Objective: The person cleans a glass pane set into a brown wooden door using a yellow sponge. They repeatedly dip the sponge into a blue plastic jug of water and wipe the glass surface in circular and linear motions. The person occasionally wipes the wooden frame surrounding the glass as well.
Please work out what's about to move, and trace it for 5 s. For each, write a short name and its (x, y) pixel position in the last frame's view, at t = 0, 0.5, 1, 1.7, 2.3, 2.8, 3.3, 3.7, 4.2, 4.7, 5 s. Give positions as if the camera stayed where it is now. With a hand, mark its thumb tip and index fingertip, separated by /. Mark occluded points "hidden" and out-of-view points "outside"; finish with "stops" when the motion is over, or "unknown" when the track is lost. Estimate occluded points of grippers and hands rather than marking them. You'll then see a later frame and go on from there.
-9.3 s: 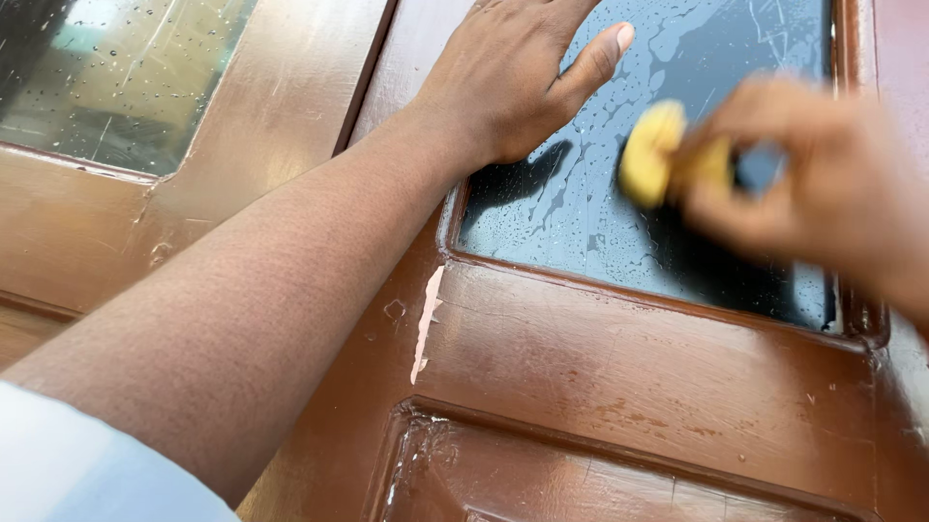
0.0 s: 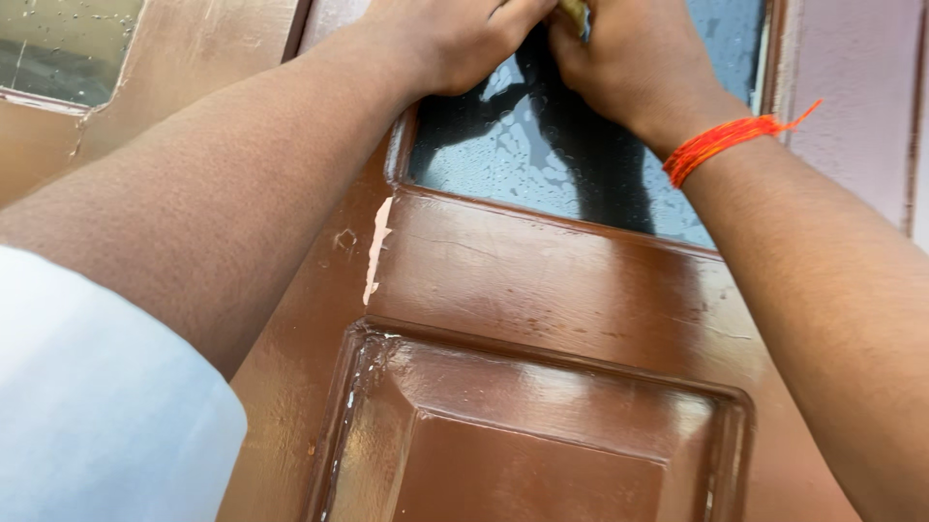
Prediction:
yellow sponge: hidden (590, 7) outside outside outside outside outside outside outside outside outside

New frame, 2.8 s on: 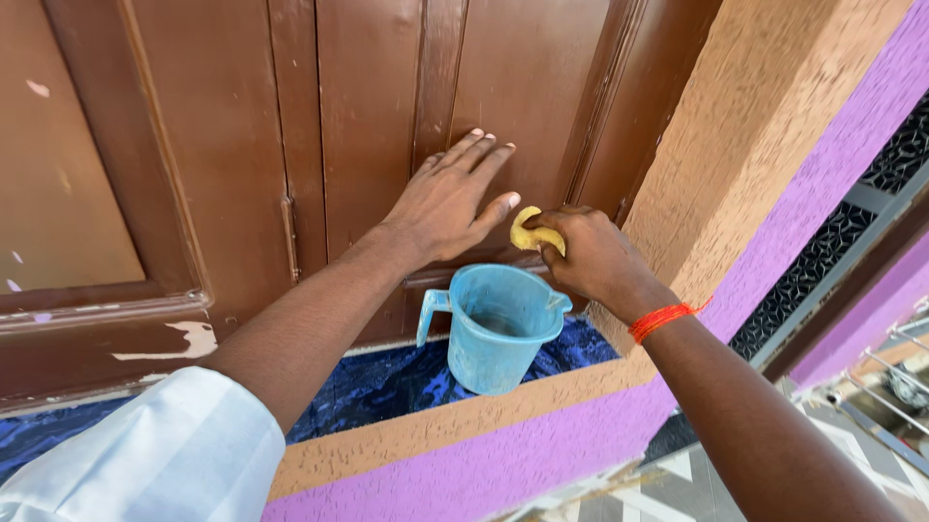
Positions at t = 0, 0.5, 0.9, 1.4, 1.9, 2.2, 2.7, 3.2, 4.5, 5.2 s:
yellow sponge: (533, 232) (523, 286) (508, 318) (508, 349) (516, 327) (520, 290) hidden hidden (517, 245) outside
left hand: (510, 198)/(502, 146) (501, 284)/(498, 264) (483, 327)/(480, 317) (491, 357)/(482, 347) (508, 342)/(489, 331) (503, 298)/(496, 288) (490, 289)/(477, 272) (489, 301)/(474, 276) (488, 257)/(475, 234) (556, 18)/outside
right hand: (542, 247)/(529, 223) (524, 300)/(511, 282) (514, 329)/(507, 318) (513, 355)/(502, 337) (523, 324)/(519, 320) (511, 283)/(507, 288) (497, 279)/(505, 287) (493, 269)/(499, 278) (508, 238)/(494, 237) outside

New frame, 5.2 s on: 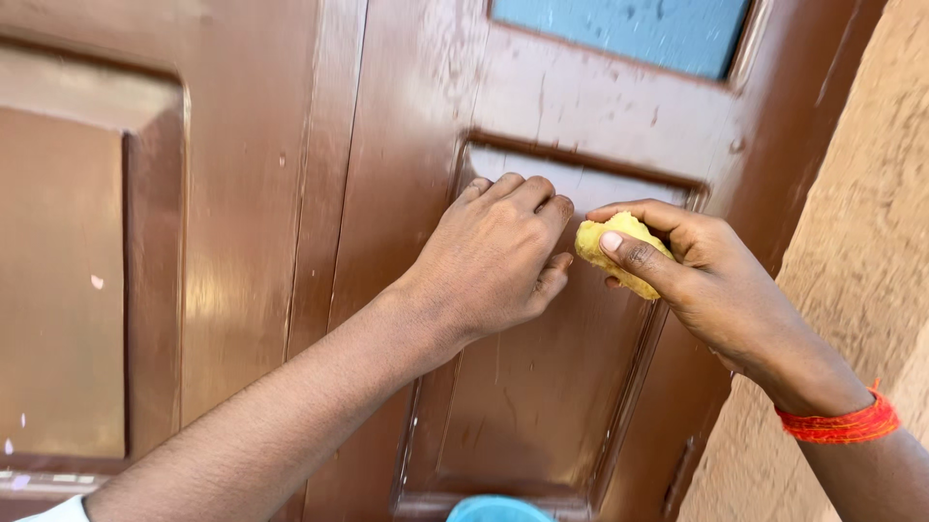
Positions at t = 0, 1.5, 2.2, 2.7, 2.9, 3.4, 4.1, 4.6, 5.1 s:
yellow sponge: (621, 252) outside outside outside outside outside outside outside outside
left hand: (558, 263)/(549, 218) outside outside outside outside outside outside stops
right hand: (610, 241)/(588, 230) outside outside unknown

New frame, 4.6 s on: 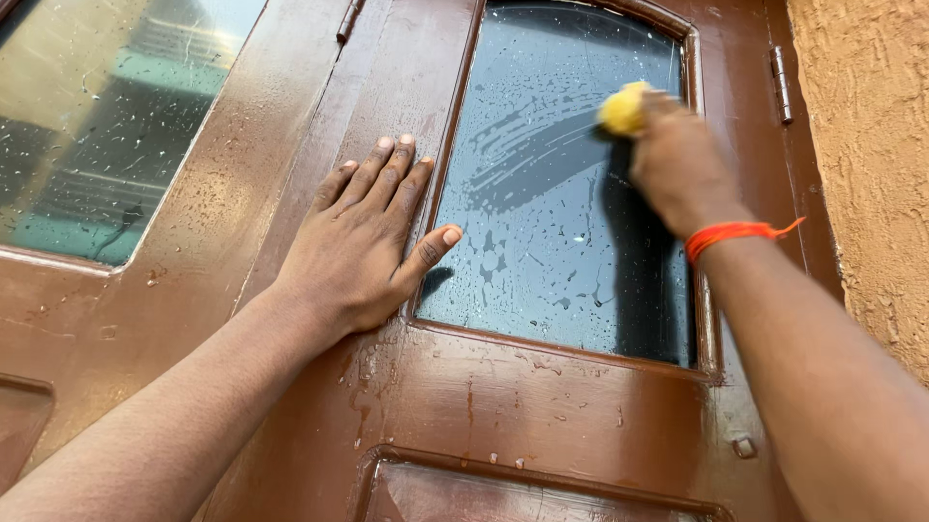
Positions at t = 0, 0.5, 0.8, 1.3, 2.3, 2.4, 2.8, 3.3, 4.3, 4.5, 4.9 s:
yellow sponge: (626, 110) (553, 227) (638, 184) (642, 263) (443, 259) (493, 297) (651, 282) (632, 139) (617, 62) (580, 54) (477, 83)
right hand: (631, 129)/(625, 120) (582, 241)/(569, 215) (656, 205)/(652, 185) (673, 272)/(664, 263) (475, 276)/(459, 254) (522, 314)/(500, 292) (675, 287)/(661, 276) (647, 155)/(646, 144) (629, 68)/(631, 44) (593, 64)/(593, 33) (484, 100)/(481, 68)

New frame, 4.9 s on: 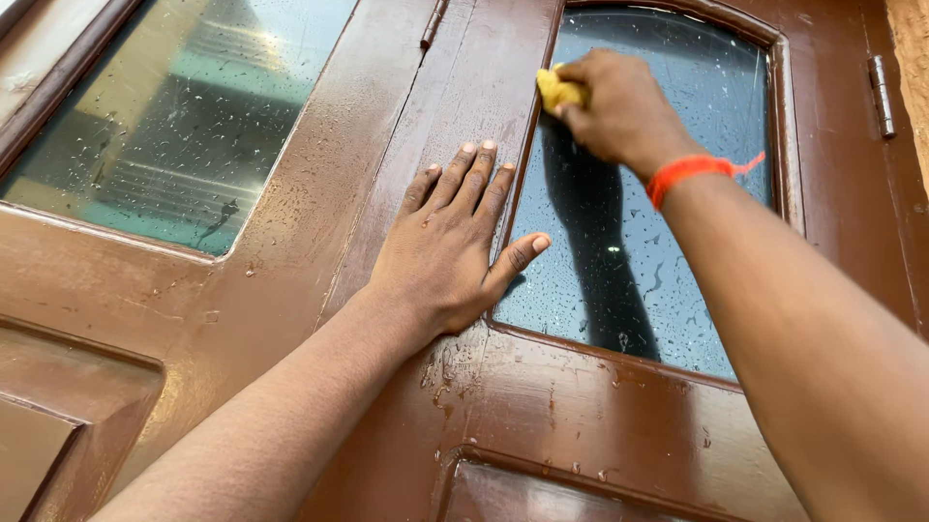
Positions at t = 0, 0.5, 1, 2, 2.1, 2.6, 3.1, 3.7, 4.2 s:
yellow sponge: (559, 91) (564, 282) (556, 222) (689, 221) (715, 175) (655, 316) (660, 158) (727, 196) (668, 292)
right hand: (565, 108)/(563, 77) (599, 290)/(576, 266) (598, 240)/(576, 219) (708, 236)/(698, 214) (732, 187)/(723, 168) (676, 326)/(661, 299) (678, 173)/(668, 155) (755, 193)/(741, 189) (691, 307)/(678, 287)

